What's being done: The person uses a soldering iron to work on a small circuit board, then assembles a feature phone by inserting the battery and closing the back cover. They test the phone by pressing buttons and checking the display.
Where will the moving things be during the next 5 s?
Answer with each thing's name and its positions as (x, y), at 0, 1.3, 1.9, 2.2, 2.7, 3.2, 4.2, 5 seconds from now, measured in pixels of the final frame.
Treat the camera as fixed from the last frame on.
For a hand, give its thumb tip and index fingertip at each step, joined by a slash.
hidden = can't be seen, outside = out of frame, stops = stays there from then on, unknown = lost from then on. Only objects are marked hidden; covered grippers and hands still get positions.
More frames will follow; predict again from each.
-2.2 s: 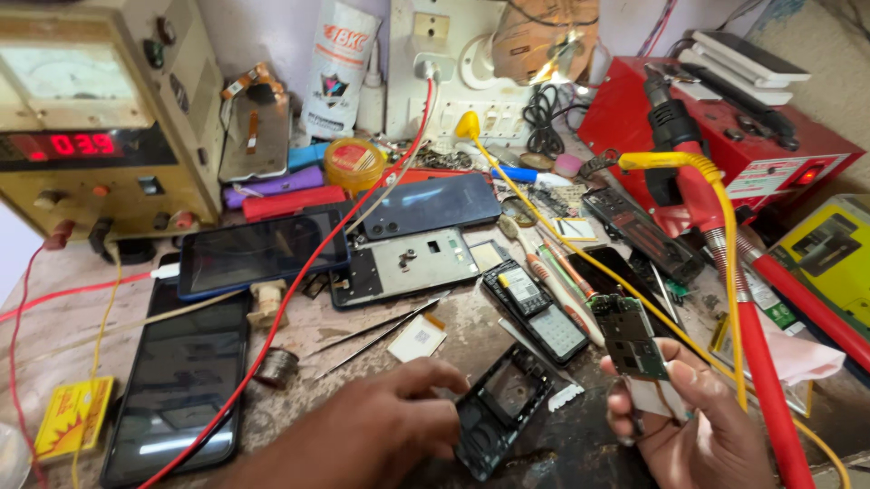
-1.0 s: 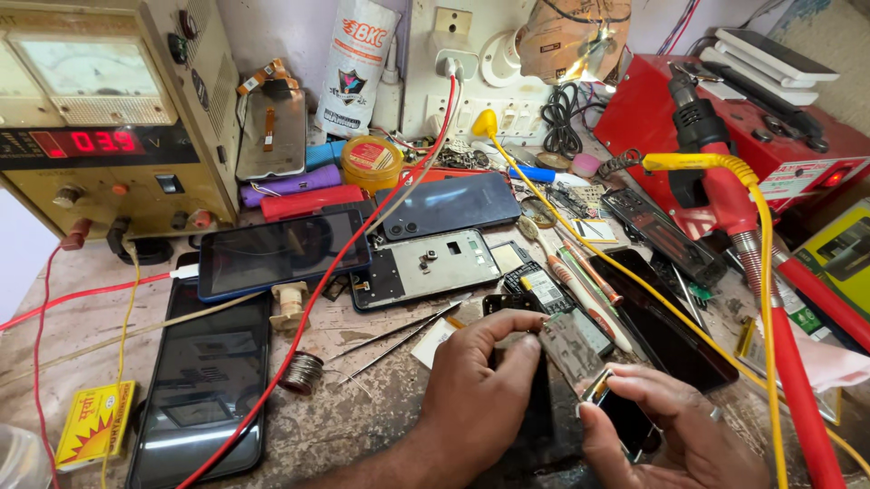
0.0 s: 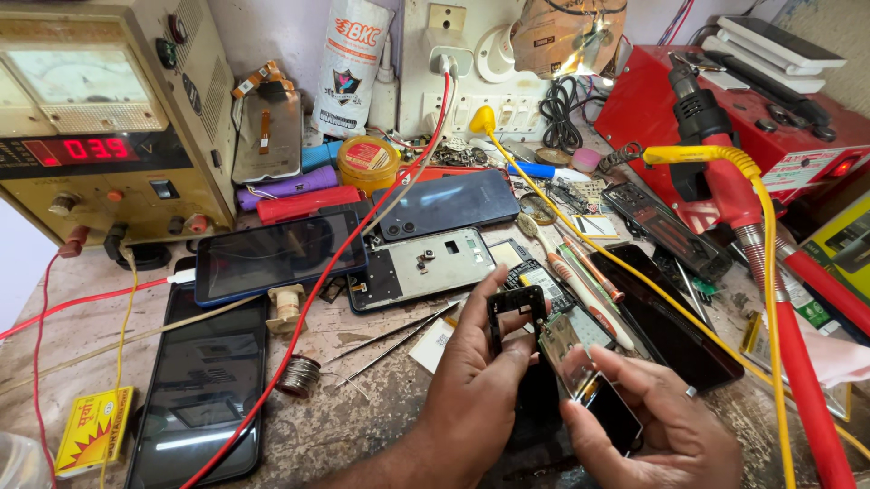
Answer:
black feature phone rear housing: (527, 353) (569, 365) (582, 370) (581, 374) (578, 372) (576, 372) (559, 372) (562, 357)
phone circuit board with attached small display: (582, 378) (577, 374) (576, 375) (577, 377) (576, 375) (573, 371) (559, 374) (549, 365)
left hand: (522, 344)/(509, 269) (516, 339)/(562, 291) (539, 338)/(564, 300) (536, 350)/(545, 307) (536, 351)/(540, 307) (534, 356)/(542, 318) (549, 369)/(553, 344) (543, 378)/(563, 312)
right hand: (574, 414)/(597, 356) (560, 406)/(598, 350) (560, 401)/(589, 345) (572, 396)/(591, 344) (574, 398)/(585, 342) (574, 403)/(583, 343) (591, 418)/(596, 351) (625, 402)/(632, 367)

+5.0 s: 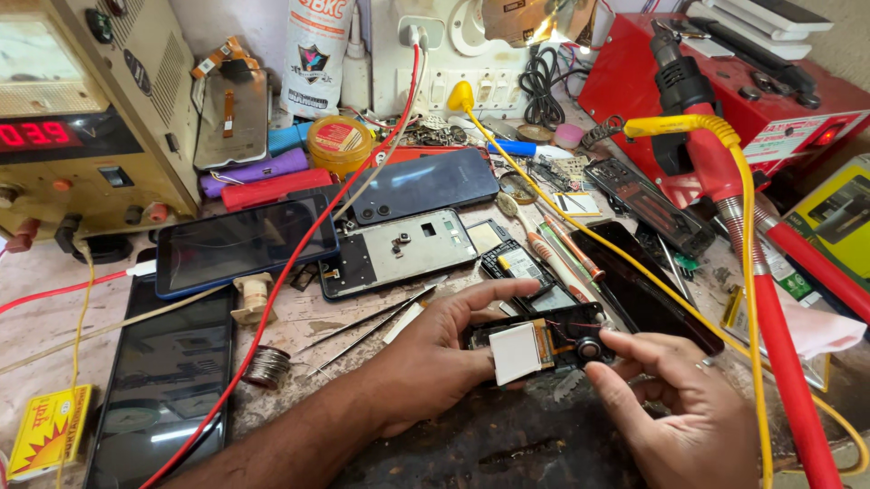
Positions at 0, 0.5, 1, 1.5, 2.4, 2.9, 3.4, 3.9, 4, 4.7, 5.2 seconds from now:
left hand: (521, 362)/(541, 295) (524, 375)/(556, 332) stops
right hand: (606, 383)/(613, 348) (599, 350)/(603, 332) (604, 348)/(612, 328) (606, 344)/(613, 326) (610, 336)/(589, 309) (612, 350)/(596, 311) (608, 373)/(602, 304) (602, 354)/(601, 311) (609, 355)/(601, 316) (591, 367)/(599, 337) (596, 365)/(590, 328)

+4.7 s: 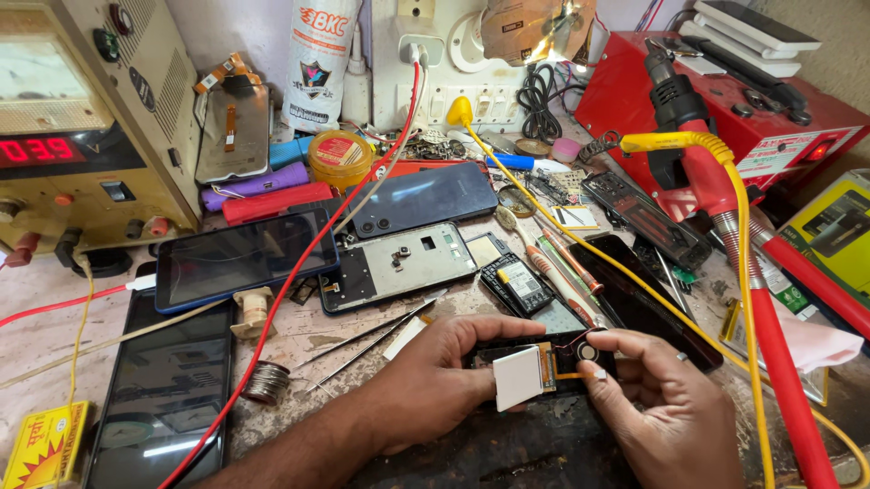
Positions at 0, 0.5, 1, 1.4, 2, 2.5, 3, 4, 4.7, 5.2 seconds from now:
left hand: (522, 380)/(551, 343) (514, 381)/(549, 338) (510, 393)/(553, 345) (514, 389)/(553, 341) (520, 385)/(556, 341) (529, 382)/(557, 342) (519, 383)/(554, 338) (528, 383)/(555, 343) (514, 393)/(557, 348) (522, 387)/(553, 346)
right hand: (591, 375)/(598, 345) (596, 373)/(590, 336) (602, 361)/(605, 311) (626, 349)/(611, 297) (610, 358)/(610, 330) (613, 367)/(618, 338) (609, 369)/(613, 342) (613, 365)/(614, 341) (622, 362)/(631, 336) (616, 363)/(624, 338)

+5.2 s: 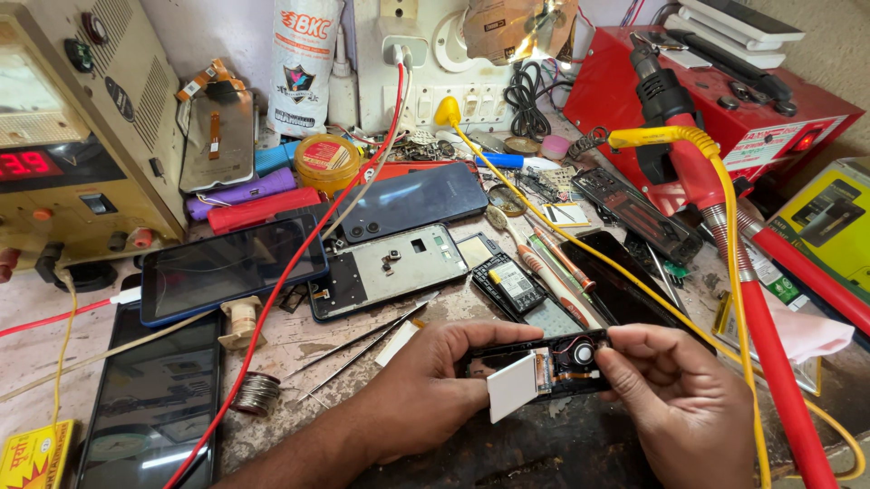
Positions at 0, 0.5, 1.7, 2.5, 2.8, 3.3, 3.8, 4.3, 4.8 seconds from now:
black feature phone rear housing: (540, 367) (541, 370) (542, 361) (543, 368) (544, 390) (508, 401) (499, 398) (504, 389) (500, 390)
phone circuit board with attached small display: (522, 380) (520, 382) (518, 375) (523, 382) (525, 394) (489, 402) stops
small grey display backing plate: (473, 253) (473, 253) (473, 253) (473, 253) (473, 253) (473, 253) (461, 241) (549, 388) (538, 388)
left hand: (513, 388)/(543, 345) (512, 390)/(545, 350) (512, 385)/(543, 336) (510, 393)/(546, 346) (523, 401)/(551, 360) (480, 420)/(510, 367) (476, 413)/(505, 367) (481, 398)/(508, 361) (482, 405)/(509, 364)
right hand: (608, 360)/(615, 334) (608, 365)/(598, 328) (620, 376)/(610, 333) (596, 373)/(595, 338) (610, 388)/(596, 347) (539, 266)/(540, 249) (475, 256)/(484, 225) (583, 391)/(573, 358) (556, 386)/(572, 367)

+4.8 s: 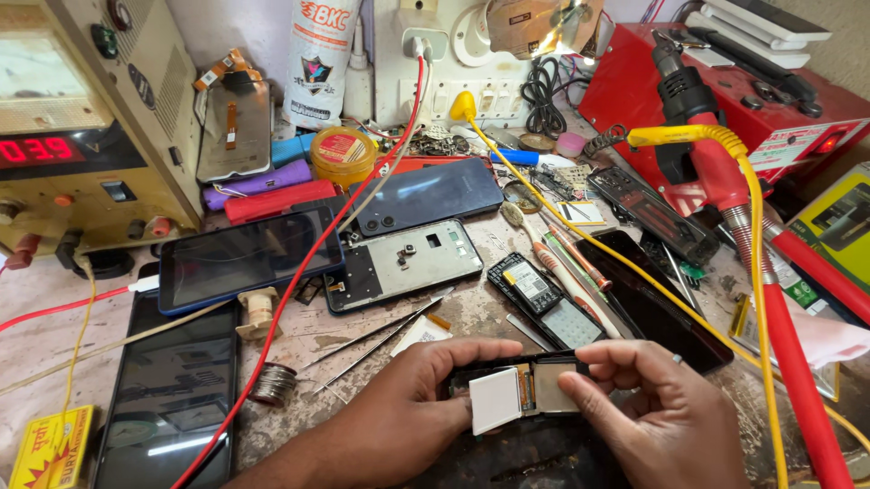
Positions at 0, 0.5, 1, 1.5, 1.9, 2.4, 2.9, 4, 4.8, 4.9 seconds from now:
black feature phone rear housing: (521, 388) (525, 383) (524, 385) (525, 394) (527, 394) (525, 379) (526, 374) (539, 365) (515, 371) (519, 382)
phone circuit board with attached small display: (504, 397) (504, 397) (502, 399) (502, 402) (506, 405) (504, 394) (506, 390) (521, 390) (511, 402) (513, 409)
small grey display backing plate: (556, 387) (561, 383) (557, 385) (558, 387) (560, 392) (558, 379) (562, 372) (565, 352) (523, 337) (531, 347)
left hand: (503, 403)/(529, 362) (491, 417)/(532, 356) (492, 417)/(532, 358) (498, 409)/(528, 362) (478, 426)/(533, 366) (495, 410)/(533, 351) (497, 403)/(533, 347) (511, 402)/(534, 342) (512, 401)/(528, 339) (515, 412)/(533, 347)
right hand: (573, 385)/(589, 366) (576, 378)/(578, 337) (568, 373)/(569, 355) (551, 402)/(558, 357) (558, 384)/(547, 362) (577, 369)/(557, 344) (587, 367)/(563, 330) (563, 382)/(574, 303) (530, 466)/(558, 420) (564, 416)/(586, 396)

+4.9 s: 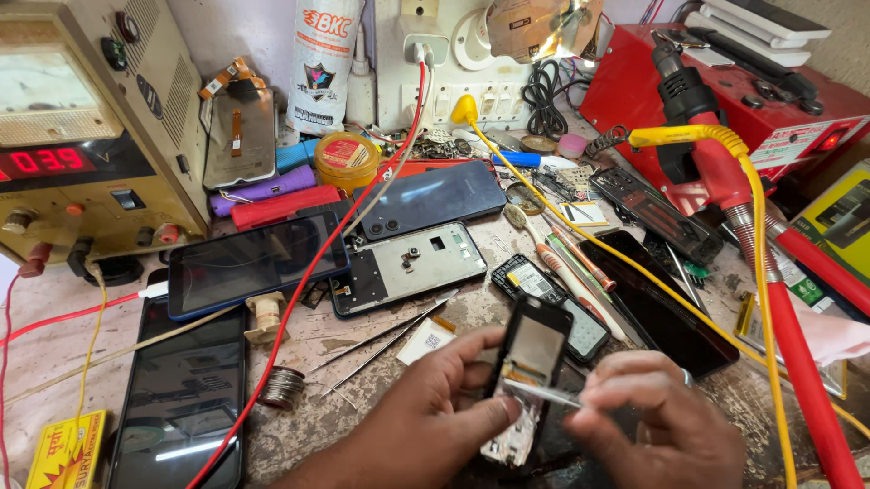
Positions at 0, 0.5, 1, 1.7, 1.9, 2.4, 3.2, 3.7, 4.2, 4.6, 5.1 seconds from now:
black feature phone rear housing: (525, 380) (540, 403) (544, 400) (527, 355) (528, 358) (525, 357) (522, 356) (512, 355) (511, 353) (480, 338) (472, 345)
phone circuit board with attached small display: (519, 407) (538, 414) (540, 409) (530, 362) (531, 366) (528, 364) (523, 363) (513, 363) (512, 359) (481, 344) (475, 350)
left hand: (521, 410)/(538, 346) (527, 447)/(554, 376) (530, 436)/(554, 386) (520, 400)/(523, 348) (524, 413)/(532, 350) (494, 362)/(525, 351) (506, 384)/(514, 351) (508, 377)/(512, 360) (510, 382)/(512, 325) (484, 360)/(471, 308) (486, 366)/(462, 294)
right hand: (570, 414)/(591, 394) (572, 383)/(589, 359) (568, 378)/(578, 327) (548, 380)/(538, 334) (535, 386)/(524, 346) (538, 385)/(526, 353) (547, 378)/(527, 344) (543, 382)/(523, 351) (540, 399)/(523, 337) (562, 339)/(588, 293) (552, 334)/(582, 286)

